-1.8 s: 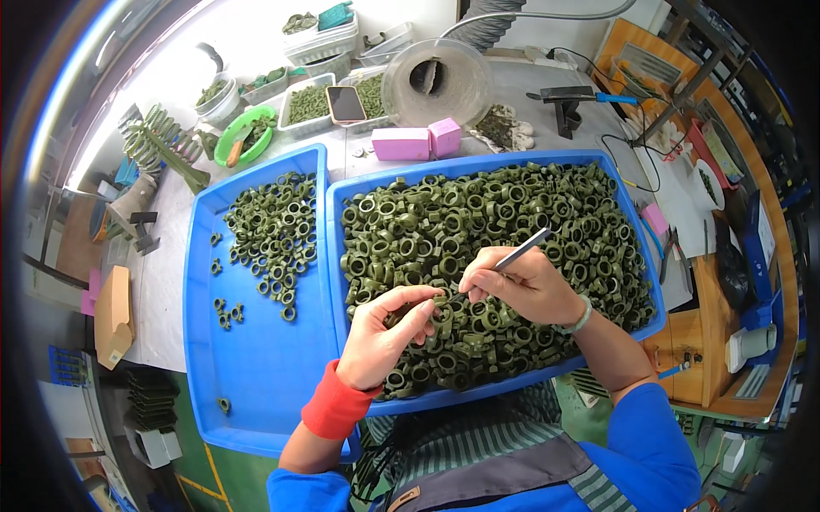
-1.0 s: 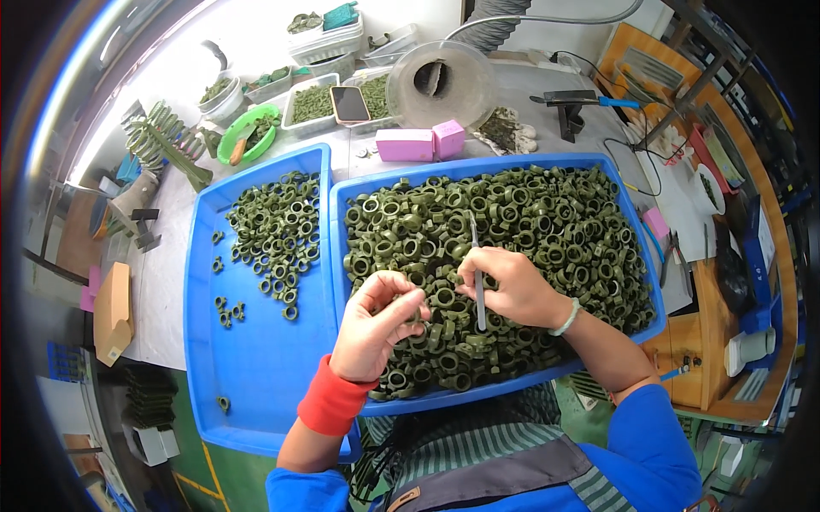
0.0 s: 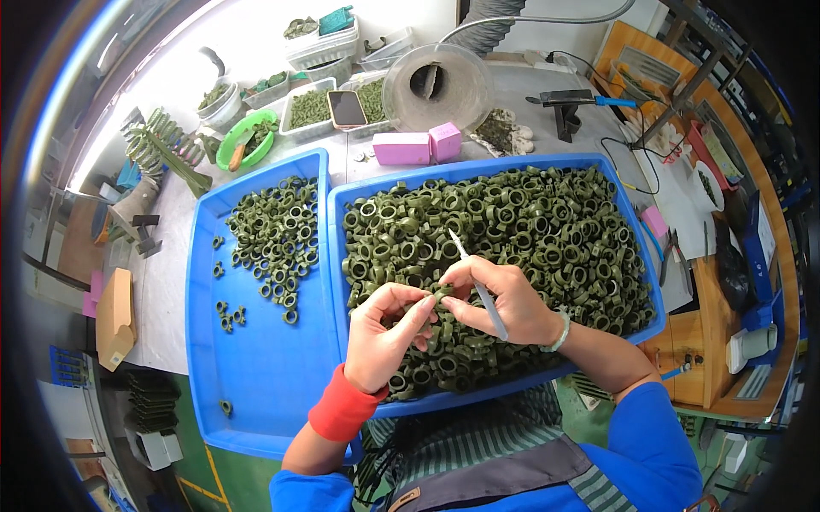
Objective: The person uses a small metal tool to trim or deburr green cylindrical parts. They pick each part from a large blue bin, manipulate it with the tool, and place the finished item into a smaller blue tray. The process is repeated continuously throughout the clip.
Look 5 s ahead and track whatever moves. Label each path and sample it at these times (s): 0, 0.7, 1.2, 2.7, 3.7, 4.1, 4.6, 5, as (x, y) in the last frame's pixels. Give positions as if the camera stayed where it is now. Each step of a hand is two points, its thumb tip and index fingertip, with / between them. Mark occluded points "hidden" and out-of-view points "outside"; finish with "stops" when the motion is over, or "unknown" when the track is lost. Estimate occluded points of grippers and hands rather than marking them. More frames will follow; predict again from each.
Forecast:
metal scalpel: (479, 284) (482, 283) (480, 276) (487, 318) (471, 291) (478, 284) (473, 289) (479, 280)
left hand: (428, 303)/(427, 299) (416, 297)/(418, 287) (432, 306)/(427, 291) (417, 299)/(413, 282) (424, 306)/(423, 289) (416, 298)/(418, 284) stops
right hand: (451, 305)/(449, 283) (456, 293)/(445, 275) (453, 297)/(444, 278) (450, 316)/(446, 298) (451, 307)/(452, 294) (446, 298)/(447, 286) (452, 301)/(443, 288) (453, 290)/(442, 264)

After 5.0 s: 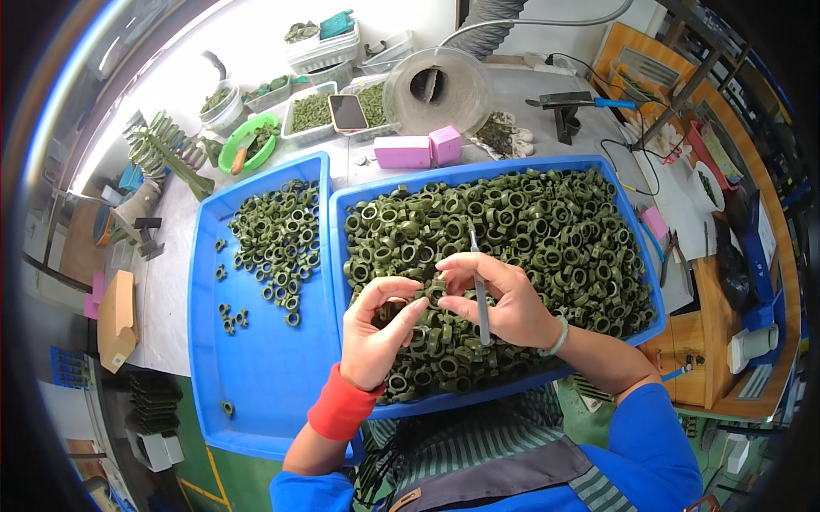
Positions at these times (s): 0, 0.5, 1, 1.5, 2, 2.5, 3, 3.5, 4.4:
metal scalpel: (479, 282) (499, 270) (496, 305) (506, 325) (479, 284) (477, 280) (478, 285) (477, 286) (475, 278)
left hand: (421, 305)/(417, 287) (416, 301)/(423, 290) (411, 297)/(415, 284) (405, 292)/(405, 282) (417, 302)/(417, 285) (424, 309)/(421, 293) stops
right hand: (453, 291)/(442, 266) (474, 283)/(461, 287) (460, 317)/(457, 309) (452, 316)/(443, 291) (448, 298)/(445, 280) (453, 300)/(443, 290) (454, 302)/(438, 294) (455, 304)/(441, 302) (458, 308)/(448, 287)

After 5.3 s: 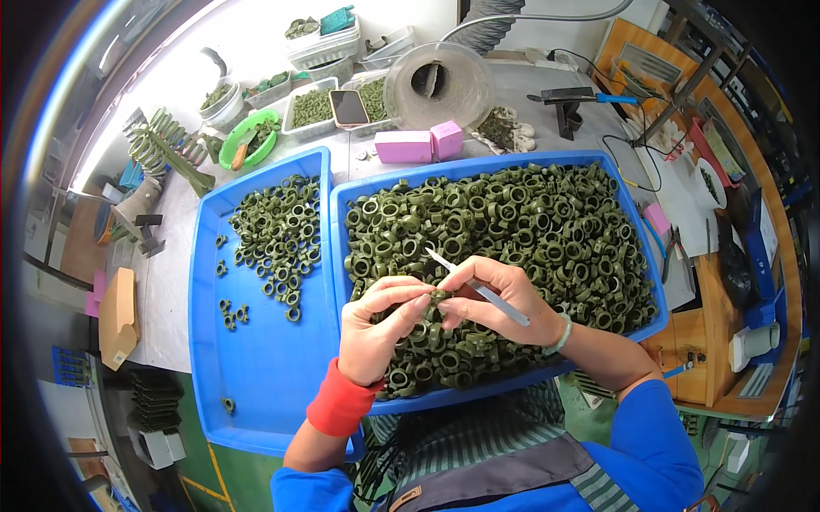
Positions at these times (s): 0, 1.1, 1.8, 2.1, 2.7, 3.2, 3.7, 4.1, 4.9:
metal scalpel: (477, 285) (476, 280) (489, 265) (472, 268) (505, 253) (497, 272) (490, 293) (487, 293) (459, 260)
green plastic ring: (437, 298) (437, 294) (400, 273) (394, 283) hidden hidden hidden hidden hidden
green plastic ring: hidden hidden hidden (456, 299) (434, 299) (439, 320) (445, 335) (445, 338) (423, 294)
left hand: (422, 303)/(427, 292) (420, 297)/(424, 286) (379, 278)/(394, 262) (376, 271)/(393, 274) (419, 295)/(425, 291) (429, 309)/(438, 307) (443, 325)/(448, 325) (444, 331)/(448, 328) (406, 287)/(412, 278)
right hand: (449, 305)/(445, 293) (452, 303)/(444, 284) (468, 275)/(454, 266) (462, 300)/(462, 292) (481, 250)/(455, 245) (502, 254)/(476, 279) (479, 298)/(473, 308) (476, 290)/(471, 302) (465, 276)/(445, 267)

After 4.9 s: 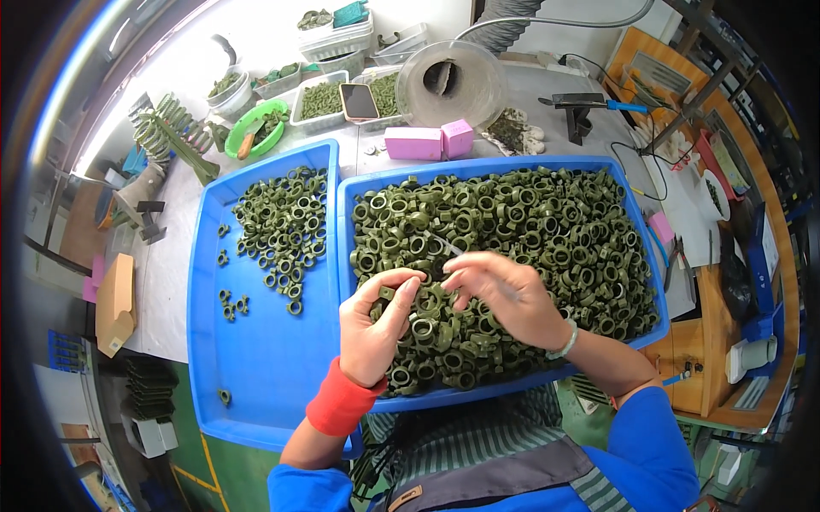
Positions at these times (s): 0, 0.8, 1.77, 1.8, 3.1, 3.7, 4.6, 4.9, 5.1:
metal scalpel: (468, 260) (500, 266) (476, 261) (476, 260) (471, 263) stops
green plastic ring: (429, 292) (428, 287) (441, 286) (440, 286) (448, 297) (449, 296) (443, 297) (443, 303) (447, 306)
left hand: (412, 284)/(419, 276) (413, 288)/(410, 283) (424, 291)/(426, 279) (423, 292)/(427, 280) (437, 309)/(433, 292) (436, 308)/(431, 292) (428, 299)/(427, 289) (427, 300)/(429, 292) (429, 304)/(431, 296)
right hand: (474, 275)/(453, 265) (504, 259)/(487, 272) (458, 292)/(452, 272) (458, 293)/(452, 273) (465, 295)/(458, 287) (470, 295)/(459, 286) (466, 296)/(451, 288) (466, 298)/(452, 295) (467, 299)/(454, 298)

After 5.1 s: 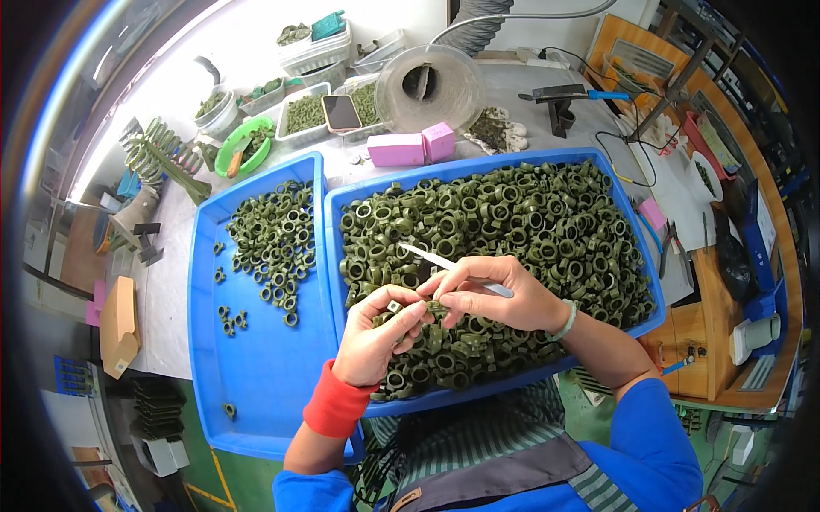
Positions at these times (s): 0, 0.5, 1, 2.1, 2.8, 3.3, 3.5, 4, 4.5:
metal scalpel: (456, 269) (455, 269) (455, 271) (464, 255) (451, 289) (470, 250) (471, 252) (465, 256) (456, 268)
green plastic ring: (434, 308) (433, 309) (428, 301) (431, 291) hidden hidden hidden hidden hidden
green plastic ring: hidden hidden hidden hidden (444, 324) (431, 301) stops
left hand: (417, 307)/(418, 299) (416, 308)/(418, 301) (412, 302)/(413, 296) (412, 303)/(417, 287) (336, 304)/(326, 276) (419, 311)/(423, 284) (418, 311)/(418, 286) (414, 313)/(414, 291) (416, 310)/(420, 281)
right hand: (452, 300)/(440, 301) (451, 302)/(441, 300) (448, 302)/(434, 292) (448, 295)/(439, 272) (455, 331)/(453, 314) (454, 301)/(453, 281) (453, 301)/(450, 279) (446, 306)/(445, 286) (439, 322)/(440, 303)

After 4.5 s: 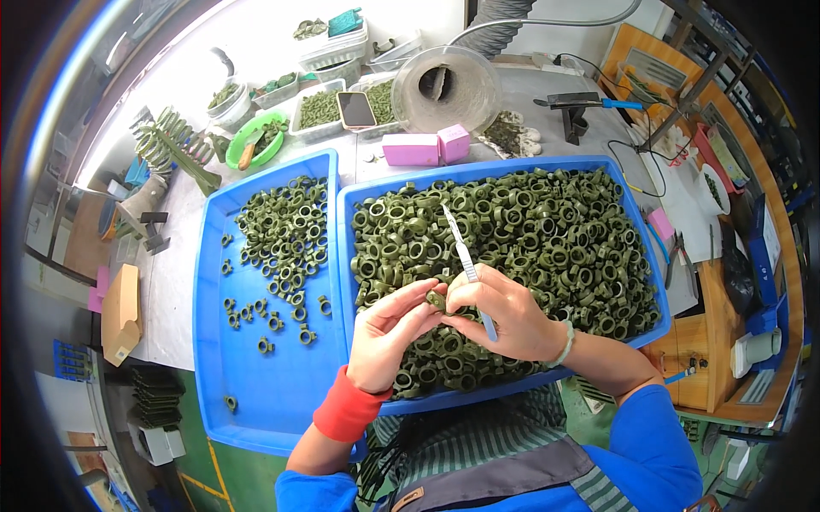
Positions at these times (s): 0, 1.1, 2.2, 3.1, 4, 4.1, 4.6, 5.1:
metal scalpel: (469, 270) (513, 253) (479, 276) (471, 281) (471, 285) (467, 292) (477, 275) (498, 273)
green plastic ring: (438, 300) (434, 313) (443, 302) (415, 287) hidden hidden hidden hidden
green plastic ring: hidden hidden hidden (458, 302) (436, 306) (434, 307) (442, 299) (440, 317)
left hand: (428, 310)/(432, 282) (416, 303)/(439, 285) (423, 311)/(429, 304) (407, 302)/(405, 271) (420, 308)/(425, 297) (419, 307)/(423, 295) (426, 315)/(427, 293) (425, 317)/(438, 303)
right hand: (450, 323)/(452, 305) (501, 244)/(469, 235) (457, 291)/(453, 288) (469, 305)/(458, 296) (457, 314)/(453, 298) (456, 312)/(452, 299) (460, 290)/(452, 271) (486, 276)/(474, 294)

